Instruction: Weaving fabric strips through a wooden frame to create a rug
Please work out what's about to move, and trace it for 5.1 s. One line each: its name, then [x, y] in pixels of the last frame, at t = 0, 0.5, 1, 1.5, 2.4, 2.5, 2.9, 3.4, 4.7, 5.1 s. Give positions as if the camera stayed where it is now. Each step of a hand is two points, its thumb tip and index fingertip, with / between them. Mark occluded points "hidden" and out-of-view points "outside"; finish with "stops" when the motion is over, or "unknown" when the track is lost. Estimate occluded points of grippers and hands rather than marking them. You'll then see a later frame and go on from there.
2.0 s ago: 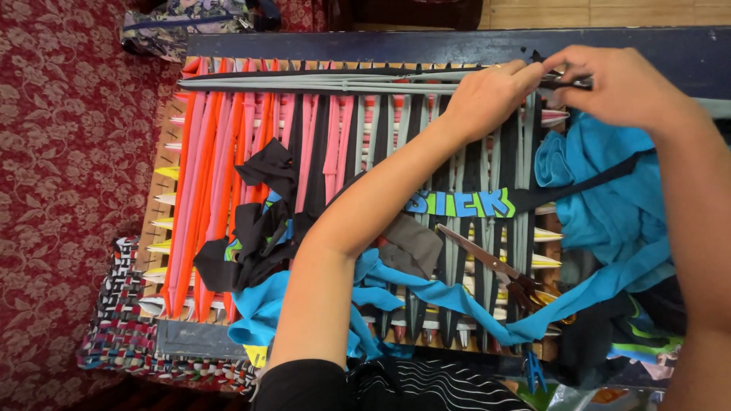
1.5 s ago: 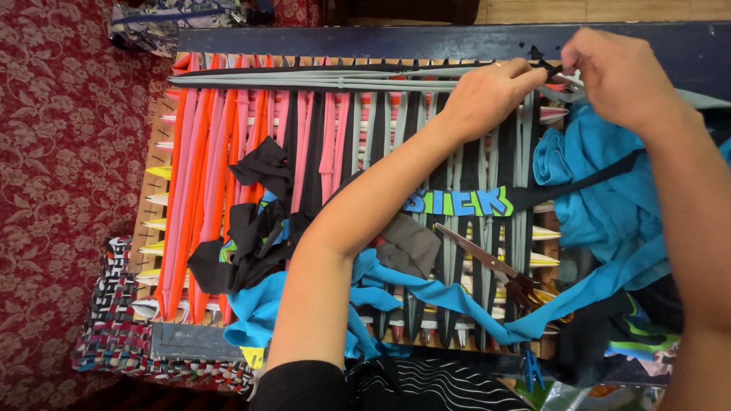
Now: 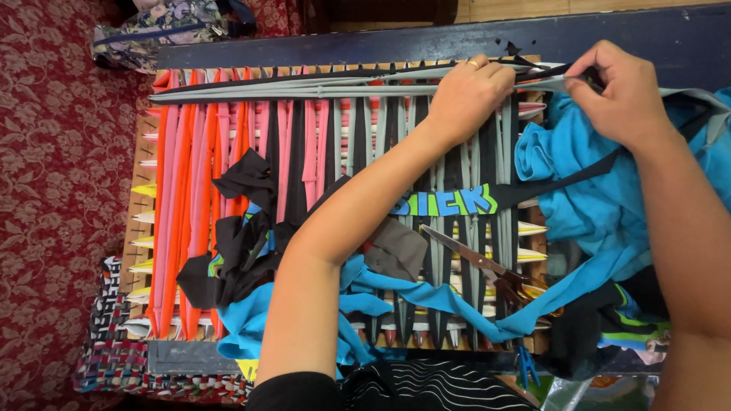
long blue fabric strip: [468, 315] [470, 316] [473, 316] [477, 317] [481, 319] [482, 318] [482, 316] [482, 314] [511, 203] [451, 165]
long black printed fabric strip: [508, 196] [511, 196] [512, 194] [515, 195] [509, 177] [509, 175] [499, 194] [501, 193] [476, 159] [368, 190]
white clothespin: [548, 69] [548, 69] [548, 69] [548, 69] [548, 69] [548, 69] [548, 69] [571, 82] [527, 97] [527, 97]
left hand: [508, 86]/[504, 81] [509, 83]/[505, 81] [536, 100]/[538, 81] [534, 90]/[531, 88] [530, 95]/[538, 87] [533, 92]/[544, 76] [534, 99]/[528, 93] [517, 87]/[523, 92] [460, 126]/[467, 134] [415, 146]/[440, 112]
right hand: [568, 83]/[575, 73] [564, 87]/[567, 77] [555, 100]/[552, 90] [556, 88]/[574, 91] [478, 179]/[478, 180] [472, 192]/[469, 186] [581, 69]/[578, 40] [594, 91]/[590, 67] [532, 229]/[560, 172] [472, 277]/[466, 259]

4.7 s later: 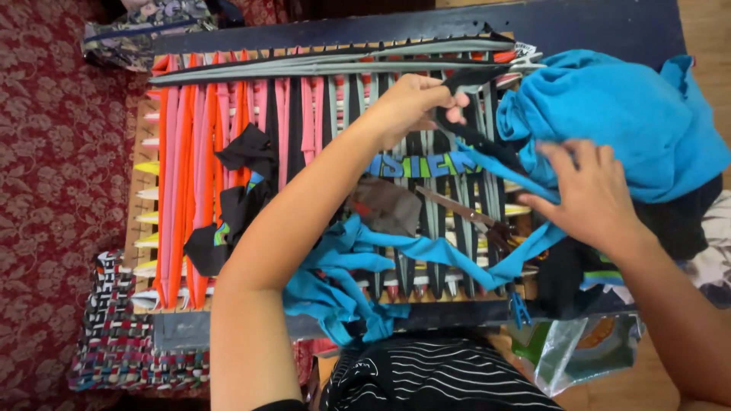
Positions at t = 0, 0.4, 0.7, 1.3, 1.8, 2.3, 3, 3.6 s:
long blue fabric strip: [503, 171] [441, 141] [256, 202] [133, 149] [6, 157] [101, 152] [264, 108] [220, 119]
long black printed fabric strip: [468, 131] [380, 140] [260, 145] [114, 135] outside [156, 153] [249, 135] [195, 99]
left hand: [452, 100]/[458, 108] [427, 88]/[447, 59] [239, 92]/[226, 93] outside outside [51, 155]/[44, 145] [228, 146]/[223, 135] [152, 104]/[153, 97]
right hand: [521, 199]/[545, 144] [470, 242]/[463, 227] [458, 398]/[395, 333] [425, 224]/[400, 197] [422, 97]/[420, 72] [393, 100]/[393, 90] [329, 75]/[326, 73] [276, 92]/[266, 85]

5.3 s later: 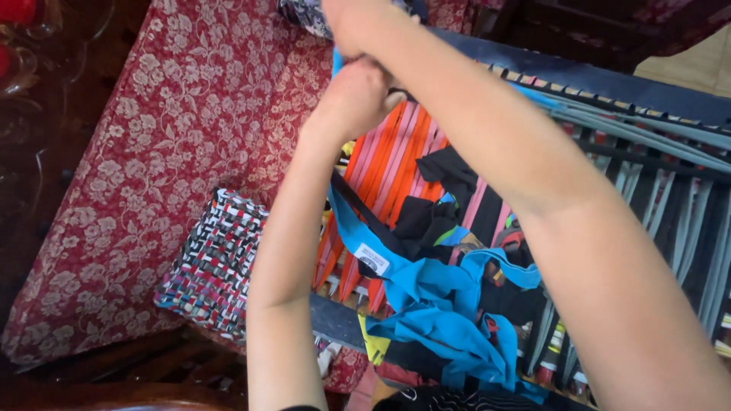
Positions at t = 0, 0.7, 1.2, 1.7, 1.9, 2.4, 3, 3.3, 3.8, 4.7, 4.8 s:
long blue fabric strip: [340, 69] [339, 50] [440, 86] [434, 90] [416, 83] [388, 68] [373, 59] [373, 63] [358, 61] stops
long black printed fabric strip: [360, 211] [356, 216] [439, 104] [434, 100] [419, 96] [393, 81] [379, 68] [374, 70] [358, 66] stops
left hand: [398, 96]/[386, 84] [391, 101]/[390, 96] [389, 90]/[389, 87] [388, 89]/[383, 82] [388, 86]/[382, 82] [374, 81]/[369, 79] [339, 62]/[339, 62] [336, 64]/[340, 69] [329, 66]/[336, 70] [335, 70]/[335, 67] [334, 72]/[335, 71]

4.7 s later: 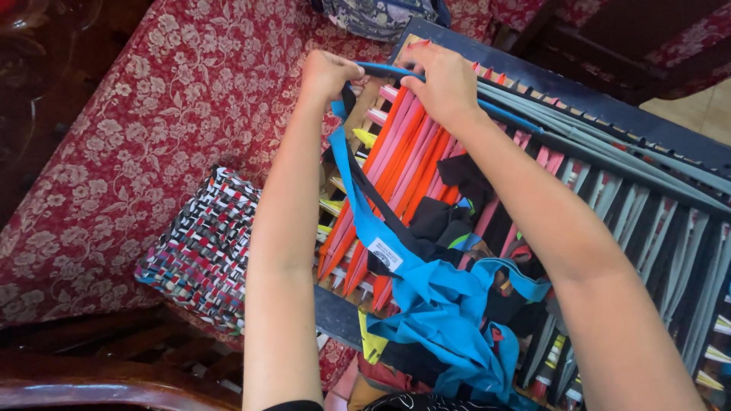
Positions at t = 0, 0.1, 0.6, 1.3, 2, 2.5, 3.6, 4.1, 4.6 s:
long blue fabric strip: [383, 71] [381, 71] [368, 71] [368, 72] [369, 83] [404, 108] [369, 153] [439, 212] [466, 196]
long black printed fabric strip: [383, 74] [381, 74] [368, 74] [368, 70] [370, 81] [415, 115] [373, 190] [446, 205] [472, 192]
left hand: [358, 72]/[358, 69] [357, 73]/[358, 73] [351, 73]/[353, 72] [347, 79]/[334, 76] [362, 93]/[338, 97] [435, 149]/[429, 154] [438, 171]/[429, 175] [490, 361]/[468, 348] [558, 333]/[543, 317]
right hand: [409, 79]/[405, 69] [406, 76]/[401, 64] [390, 74]/[391, 73] [388, 75]/[385, 67] [390, 70]/[387, 66] [387, 68]/[384, 67] [385, 88]/[384, 83] [397, 113]/[383, 77] [496, 214]/[511, 244]

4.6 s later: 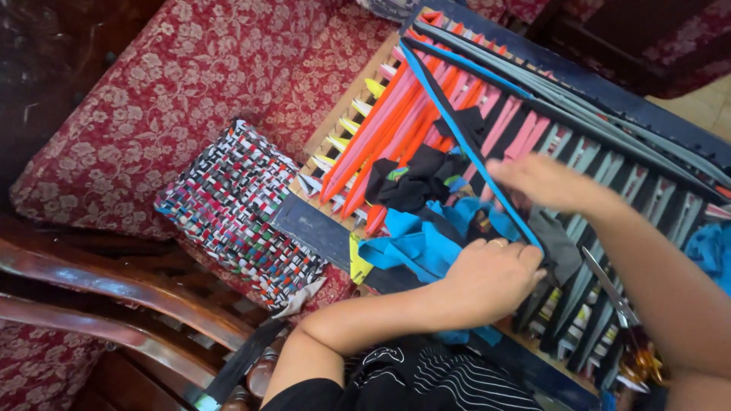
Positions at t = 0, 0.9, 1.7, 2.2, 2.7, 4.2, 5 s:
long blue fabric strip: [468, 148] [609, 221] [619, 257] [622, 256] [614, 173] [655, 212] [657, 210]
long black printed fabric strip: [474, 145] [465, 175] [577, 130] [572, 133] [608, 153] [662, 200] [673, 198]
left hand: [538, 272]/[527, 260] [518, 283]/[525, 264] [473, 92]/[469, 90] [475, 96]/[479, 87] [562, 153]/[566, 135] [630, 154]/[626, 151] [622, 173]/[616, 168]
right hand: [494, 167]/[505, 199] [704, 117]/[679, 119] [646, 177]/[632, 165] [650, 173]/[644, 174] [668, 162]/[649, 172] [681, 235]/[644, 214] outside

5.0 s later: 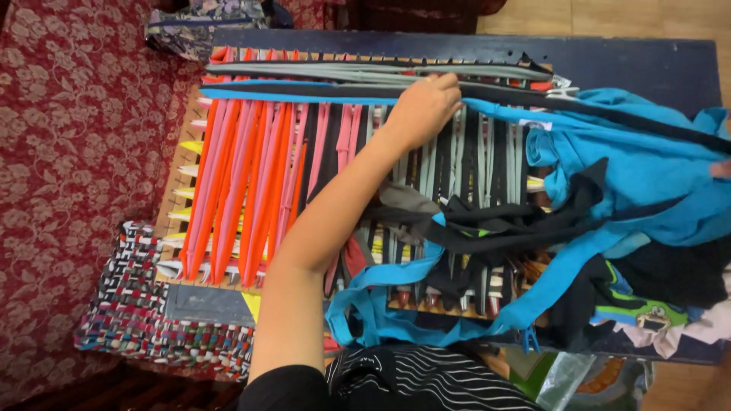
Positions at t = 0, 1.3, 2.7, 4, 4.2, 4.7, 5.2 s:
long blue fabric strip: [514, 116] [479, 109] [405, 114] [393, 116] [392, 115] [394, 110] [405, 107]
long black printed fabric strip: [520, 99] [478, 89] [402, 101] [389, 101] [388, 99] [391, 98] [403, 96]
left hand: [459, 103]/[453, 101] [457, 103]/[454, 98] [233, 94]/[228, 90] [194, 88]/[197, 87] [190, 91]/[194, 93] [189, 97]/[197, 90] [240, 83]/[240, 77]
right hand: [678, 113]/[676, 78] [500, 113]/[501, 109] [523, 127]/[527, 122] [524, 129]/[525, 125] [524, 128]/[525, 124] [546, 116]/[547, 112] [545, 123]/[544, 116]

